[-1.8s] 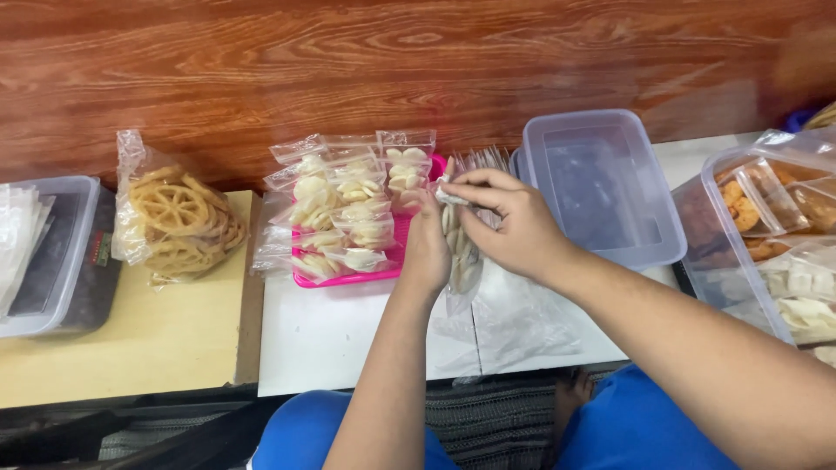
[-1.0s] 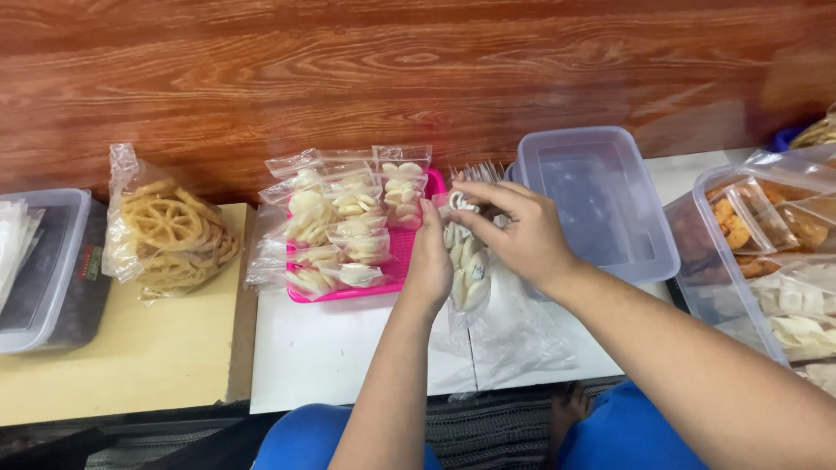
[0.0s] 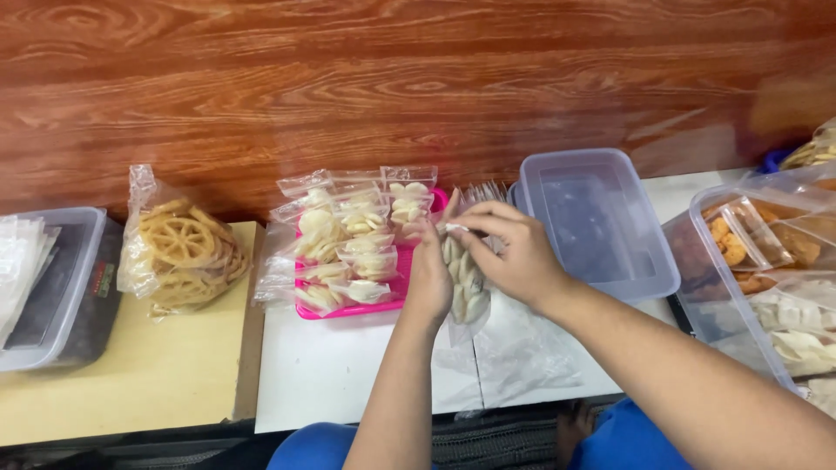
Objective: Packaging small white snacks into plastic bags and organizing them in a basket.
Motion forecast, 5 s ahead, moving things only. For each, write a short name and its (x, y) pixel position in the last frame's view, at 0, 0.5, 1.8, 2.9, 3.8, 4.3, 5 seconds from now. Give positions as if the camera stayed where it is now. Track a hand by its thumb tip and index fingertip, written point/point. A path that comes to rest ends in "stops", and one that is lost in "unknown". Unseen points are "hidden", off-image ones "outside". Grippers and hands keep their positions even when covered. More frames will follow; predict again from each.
clear bag of white snacks with round sticker: (465, 279) (452, 275) (451, 267) (410, 245) (420, 243) (423, 240) (392, 231)
crumpled white tissue: (456, 228) (462, 217) (453, 254) (465, 259) hidden hidden (461, 230)
left hand: (429, 207)/(474, 208) (419, 203)/(461, 210) (389, 200)/(432, 185) (326, 239)/(346, 195) (355, 273)/(350, 183) (387, 289)/(368, 194) (328, 237)/(364, 196)
right hand: (455, 230)/(447, 223) (461, 219)/(455, 214) (455, 258)/(448, 256) (463, 269)/(457, 256) (462, 248)/(446, 253) (462, 242)/(453, 233) (473, 240)/(456, 217)

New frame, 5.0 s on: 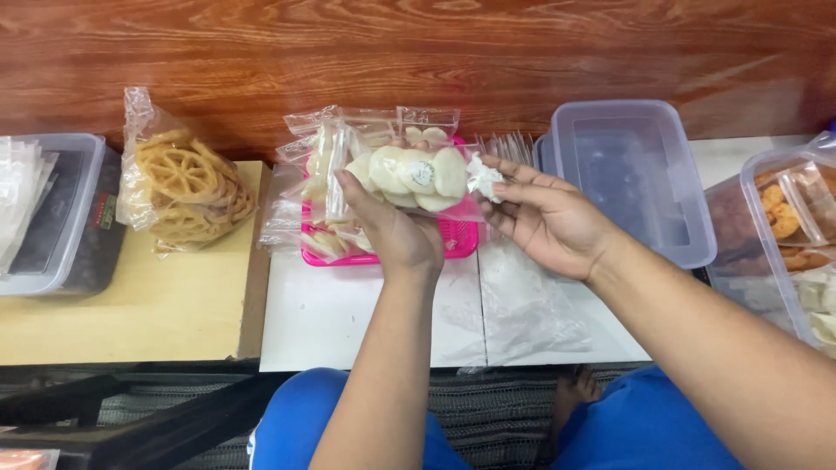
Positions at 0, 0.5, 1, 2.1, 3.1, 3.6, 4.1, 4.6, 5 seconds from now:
clear bag of white snacks with round sticker: (408, 175) (415, 176) (410, 181) (413, 177) (436, 177) (462, 211) (496, 236) (495, 248) (495, 239)
crumpled white tissue: (483, 179) (484, 184) (475, 210) (488, 179) (498, 197) (469, 192) (498, 168) (479, 174) (492, 166)
left hand: (336, 175)/(379, 133) (361, 161)/(393, 135) (352, 180)/(372, 154) (352, 179)/(378, 158) (398, 147)/(353, 154) (417, 155)/(436, 119) (470, 161)/(532, 171) (477, 162)/(533, 176) (470, 181)/(534, 200)
right hand: (496, 190)/(479, 163) (494, 198)/(493, 174) (481, 222)/(479, 202) (492, 186)/(504, 158) (497, 213)/(488, 196) (476, 202)/(462, 187) (514, 165)/(498, 160) (501, 183)/(482, 176) (508, 171)/(493, 168)

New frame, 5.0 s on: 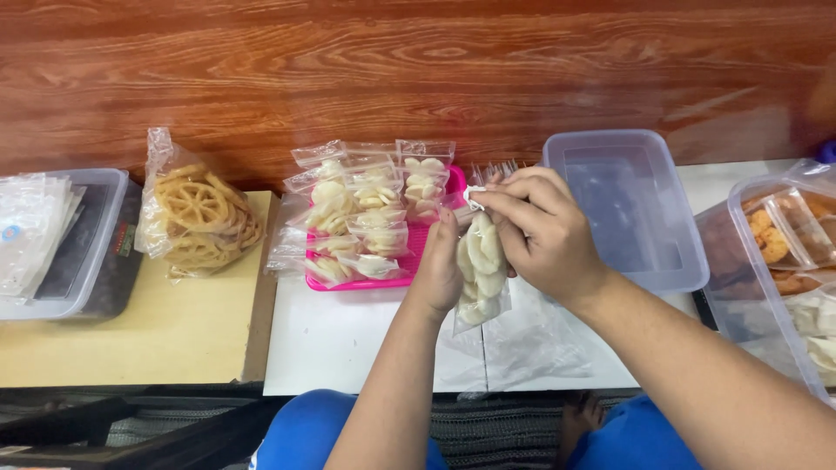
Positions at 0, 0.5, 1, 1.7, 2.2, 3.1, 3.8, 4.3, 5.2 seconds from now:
clear bag of white snacks with round sticker: (479, 264) (481, 264) (484, 258) (469, 213) (427, 205) (411, 198) (413, 209) (407, 201) (407, 201)
crumpled white tissue: (474, 196) (471, 202) (492, 179) (525, 208) (499, 190) (457, 182) (454, 192) (437, 256) (421, 238)
clear bag of white snacks: (383, 239) (383, 239) (383, 239) (383, 239) (380, 229) (391, 233) (377, 228) (380, 227) (360, 223)
clear bag of white snacks: (375, 266) (375, 266) (375, 266) (375, 266) (375, 266) (375, 266) (375, 266) (375, 266) (349, 237)
left hand: (454, 210)/(517, 227) (463, 212)/(509, 228) (491, 224)/(497, 193) (502, 237)/(441, 170) (386, 237)/(379, 199) (379, 246)/(374, 214) (369, 240)/(368, 209) (359, 232)/(366, 214) (318, 236)/(333, 202)
right hand: (490, 201)/(475, 198) (487, 205)/(473, 203) (504, 185)/(493, 179) (492, 215)/(489, 203) (467, 199)/(469, 188) (435, 187)/(431, 176) (433, 207)/(433, 187) (416, 293)/(411, 245) (396, 243)/(385, 235)

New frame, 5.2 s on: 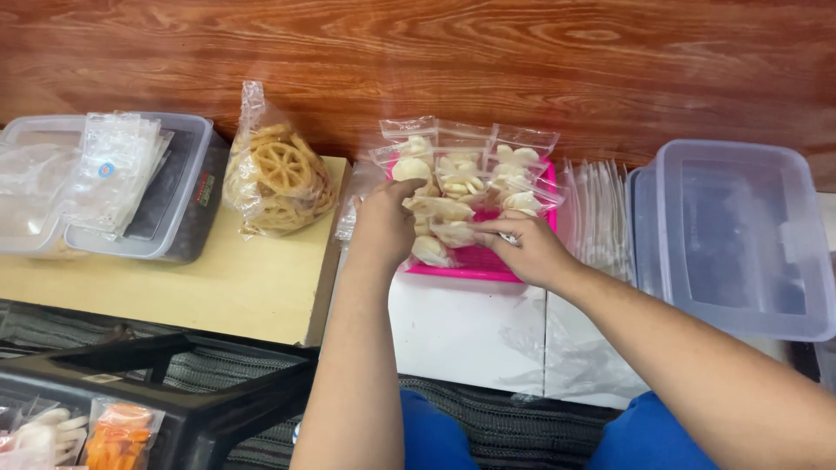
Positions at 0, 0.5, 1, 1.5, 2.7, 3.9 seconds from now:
crumpled white tissue: (509, 238) (497, 229) (497, 231) (507, 228) (550, 193) (501, 237)
clear bag of white snacks: (440, 209) (447, 206) (450, 210) (457, 212) (470, 217) (462, 210)
clear bag of white snacks: (453, 234) (459, 233) (463, 232) (463, 233) (486, 240) (472, 236)
clear bag of white snacks: (431, 251) (431, 251) (461, 259) (453, 252) (467, 253) (454, 259)
left hand: (402, 220)/(421, 185) (402, 246)/(430, 234) (452, 266)/(458, 259) (478, 256)/(453, 197) (489, 267)/(465, 198) (445, 216)/(454, 205)
right hand: (482, 238)/(471, 228) (469, 236)/(477, 196) (479, 223)/(468, 209) (485, 249)/(479, 205) (530, 210)/(539, 182) (484, 237)/(472, 228)

